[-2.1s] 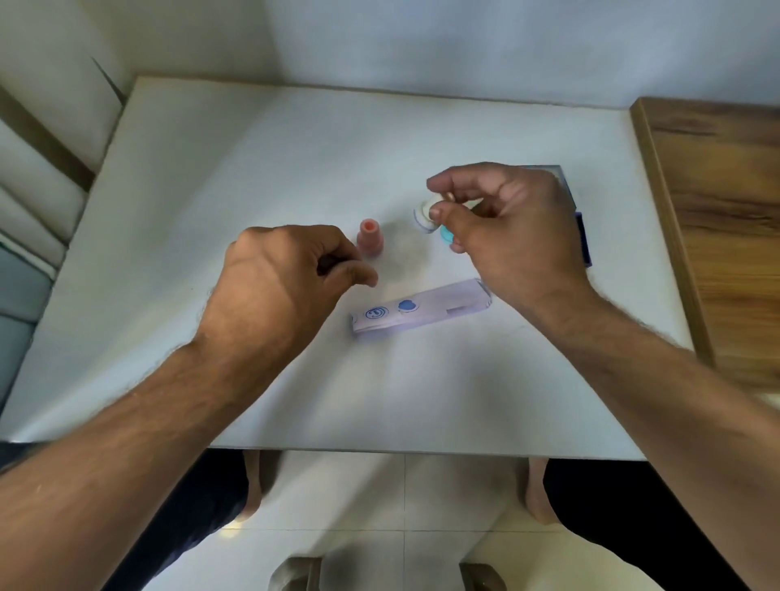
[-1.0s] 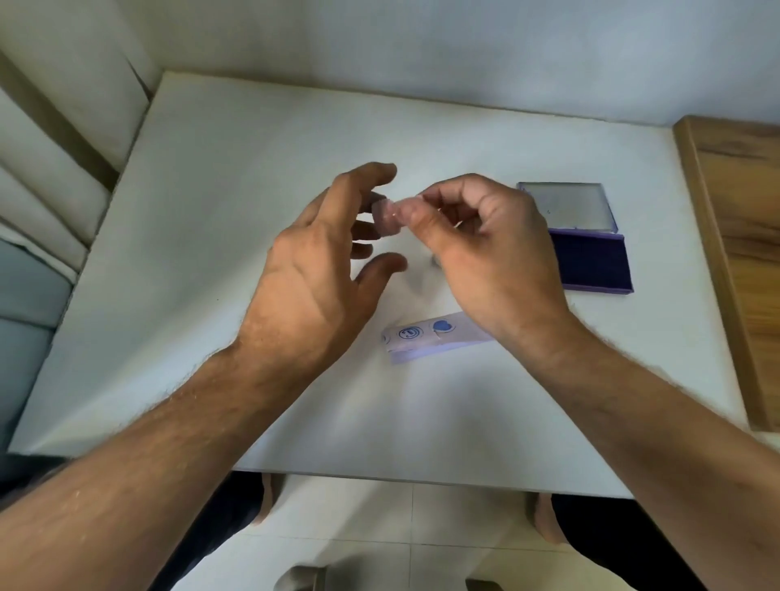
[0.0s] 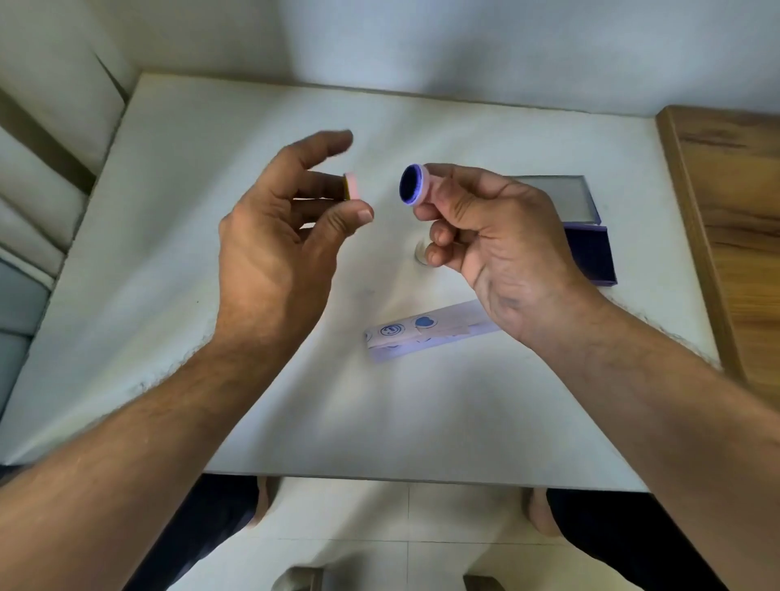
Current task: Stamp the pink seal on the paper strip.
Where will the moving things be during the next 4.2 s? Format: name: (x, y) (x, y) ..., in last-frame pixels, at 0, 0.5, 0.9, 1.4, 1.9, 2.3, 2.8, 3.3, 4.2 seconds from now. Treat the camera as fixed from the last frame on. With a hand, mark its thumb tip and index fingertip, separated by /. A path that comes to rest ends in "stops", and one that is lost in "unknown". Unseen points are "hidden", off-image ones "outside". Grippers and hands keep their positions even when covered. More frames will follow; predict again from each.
pink seal stamp: (420, 185) (417, 192) (427, 199) (576, 215) (587, 259) (577, 256) (581, 257) (586, 257) (580, 256)
pink seal cap with yellow sticker: (351, 188) (368, 257) (381, 260) stops
left hand: (367, 205)/(357, 150) (372, 257)/(375, 227) (378, 263)/(376, 222) (487, 248)/(510, 219) (529, 233)/(550, 211) (500, 233)/(521, 217) (496, 236)/(517, 225) (488, 238)/(510, 226) (476, 243)/(503, 231)
right hand: (427, 190)/(413, 185) (402, 223)/(412, 187) (421, 226)/(422, 192) (580, 206)/(596, 193) (583, 236)/(581, 232) (588, 252)/(588, 245) (595, 241)/(601, 249) (598, 245)/(618, 261) (587, 247)/(591, 244)

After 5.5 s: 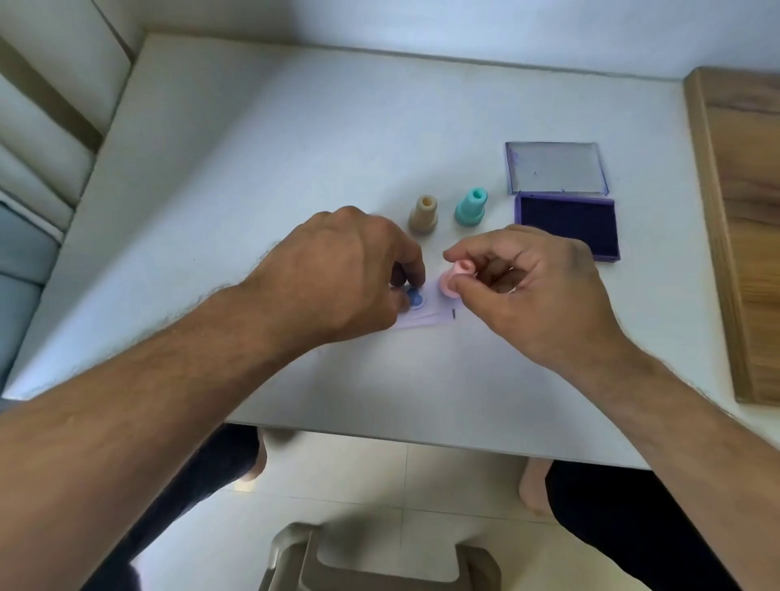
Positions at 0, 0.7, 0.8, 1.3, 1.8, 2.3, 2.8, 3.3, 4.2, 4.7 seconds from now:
pink seal stamp: (456, 278) (444, 289) (444, 288) (446, 287) (489, 178) (485, 217) (473, 221) (473, 221) (448, 223) (441, 225)
pink seal cap with yellow sticker: (372, 219) (372, 219) (372, 219) (372, 219) (372, 219) (372, 219) (368, 227) (367, 217) (438, 198) (426, 211)
left hand: (416, 290)/(421, 279) (429, 296)/(418, 289) (442, 297)/(418, 294) (430, 297)/(419, 288) (425, 297)/(424, 286) (424, 292)/(429, 275) (385, 239)/(380, 207) (376, 206)/(380, 185) (439, 227)/(421, 214) (432, 237)/(433, 201)
right hand: (448, 271)/(446, 247) (459, 274)/(458, 293) (454, 276)/(452, 286) (443, 281)/(433, 264) (510, 165)/(485, 190) (493, 218)/(470, 218) (485, 226)/(464, 210) (486, 213)/(468, 224) (445, 239)/(442, 211) (446, 242)/(447, 214)

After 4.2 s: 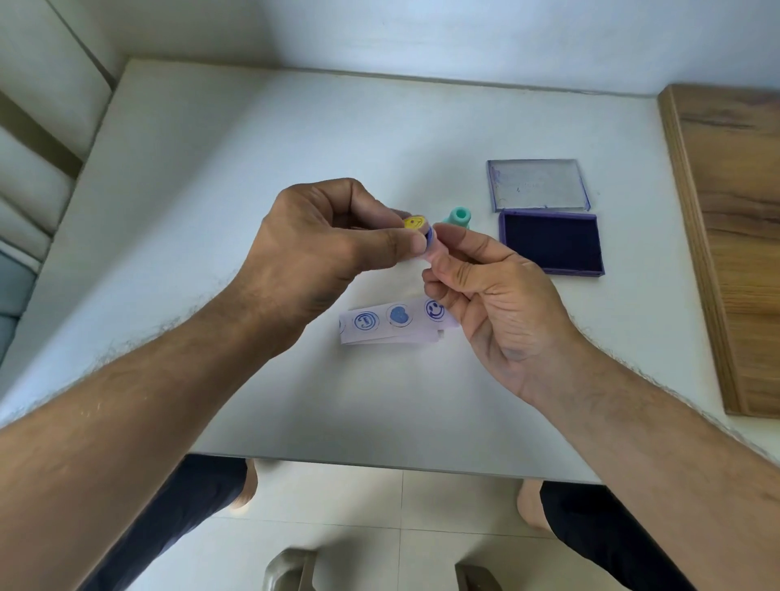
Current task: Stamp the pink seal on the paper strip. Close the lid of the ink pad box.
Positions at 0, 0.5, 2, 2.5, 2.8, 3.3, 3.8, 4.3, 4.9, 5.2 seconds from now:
pink seal stamp: (430, 245) (423, 248) (401, 264) (356, 225) (365, 237) hidden hidden hidden hidden hidden
pink seal cap with yellow sticker: (416, 225) (405, 237) (382, 264) hidden hidden hidden hidden hidden hidden hidden
left hand: (420, 251)/(401, 239) (414, 261)/(414, 224) (425, 273)/(415, 258) (365, 213)/(364, 216) (374, 227)/(365, 225) (362, 229)/(382, 167) (411, 232)/(481, 206) (516, 158)/(528, 135) (491, 179)/(496, 153) (482, 170)/(494, 151)
right hand: (428, 261)/(424, 232) (429, 264)/(428, 235) (429, 241)/(416, 258) (454, 215)/(423, 259) (454, 215)/(423, 260) (487, 198)/(447, 236) (544, 240)/(537, 231) (505, 273)/(600, 197) (510, 274)/(599, 200) (507, 285)/(592, 206)

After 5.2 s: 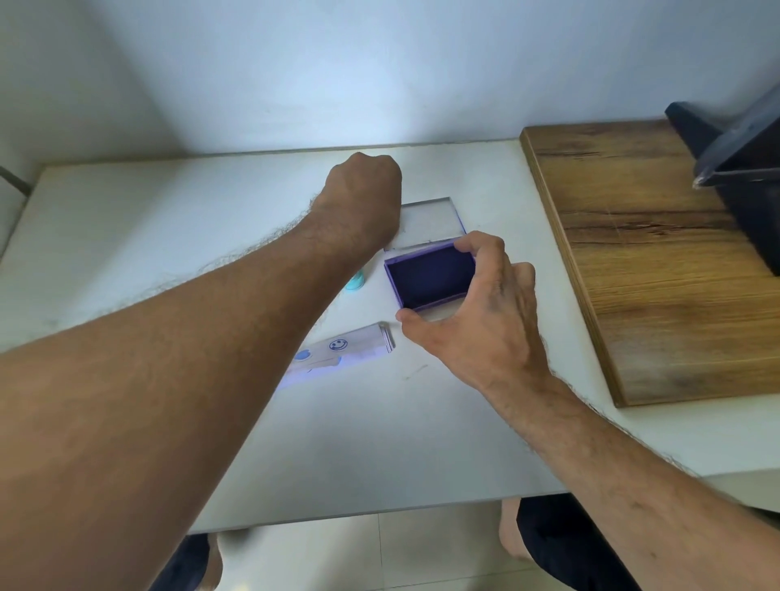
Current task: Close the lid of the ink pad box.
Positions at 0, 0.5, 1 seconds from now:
left hand: (375, 219)/(384, 201) (393, 225)/(386, 196) (398, 231)/(430, 215)
right hand: (400, 320)/(459, 239) (396, 299)/(463, 232) (436, 296)/(486, 193)

